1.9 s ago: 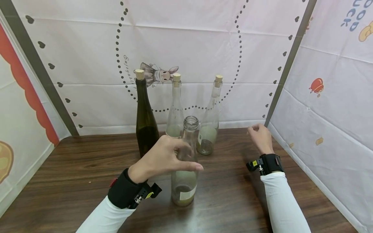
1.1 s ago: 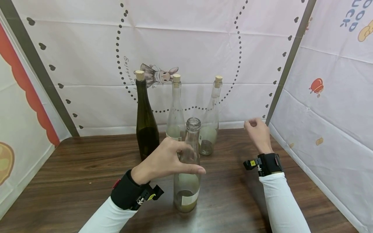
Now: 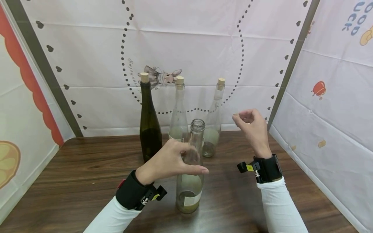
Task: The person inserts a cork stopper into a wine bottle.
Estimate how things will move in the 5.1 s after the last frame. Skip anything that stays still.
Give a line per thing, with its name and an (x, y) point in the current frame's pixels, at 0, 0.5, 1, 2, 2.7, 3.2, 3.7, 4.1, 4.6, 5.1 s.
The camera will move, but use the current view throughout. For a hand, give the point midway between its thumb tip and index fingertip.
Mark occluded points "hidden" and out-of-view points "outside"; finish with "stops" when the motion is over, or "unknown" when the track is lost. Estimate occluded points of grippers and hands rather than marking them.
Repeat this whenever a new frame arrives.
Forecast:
cork stopper: (236, 116) (225, 113) (218, 107) (202, 116) (200, 118) stops
right hand: (228, 115) (220, 112) (214, 108) (197, 113) (198, 113) (192, 114) (190, 114) (190, 114) (189, 119) (188, 121)

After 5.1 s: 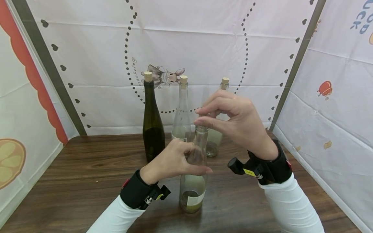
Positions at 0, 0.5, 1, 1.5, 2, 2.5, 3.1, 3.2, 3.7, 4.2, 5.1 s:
right hand: (192, 121) (192, 121) (191, 121) (196, 111) (190, 119) (193, 123) (193, 125) (193, 125) (192, 125) (192, 126) (192, 123)

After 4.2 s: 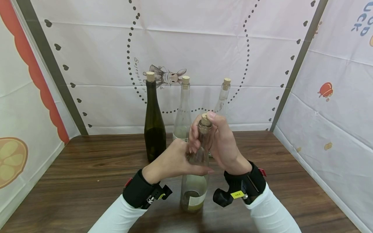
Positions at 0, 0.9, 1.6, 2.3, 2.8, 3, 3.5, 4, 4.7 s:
clear glass wine bottle: (197, 172) (196, 172) (190, 166) (164, 147) (139, 137) (133, 131) (125, 126) (123, 128) (122, 129)
cork stopper: (206, 120) (205, 119) (197, 115) (158, 95) (124, 81) (118, 79) (107, 79) (110, 82) (109, 83)
left hand: (199, 163) (199, 160) (193, 160) (166, 142) (140, 129) (133, 125) (125, 117) (122, 117) (122, 118)
right hand: (195, 125) (194, 123) (207, 116) (221, 112) (219, 114) (218, 115) (222, 119) (223, 123) (221, 124)

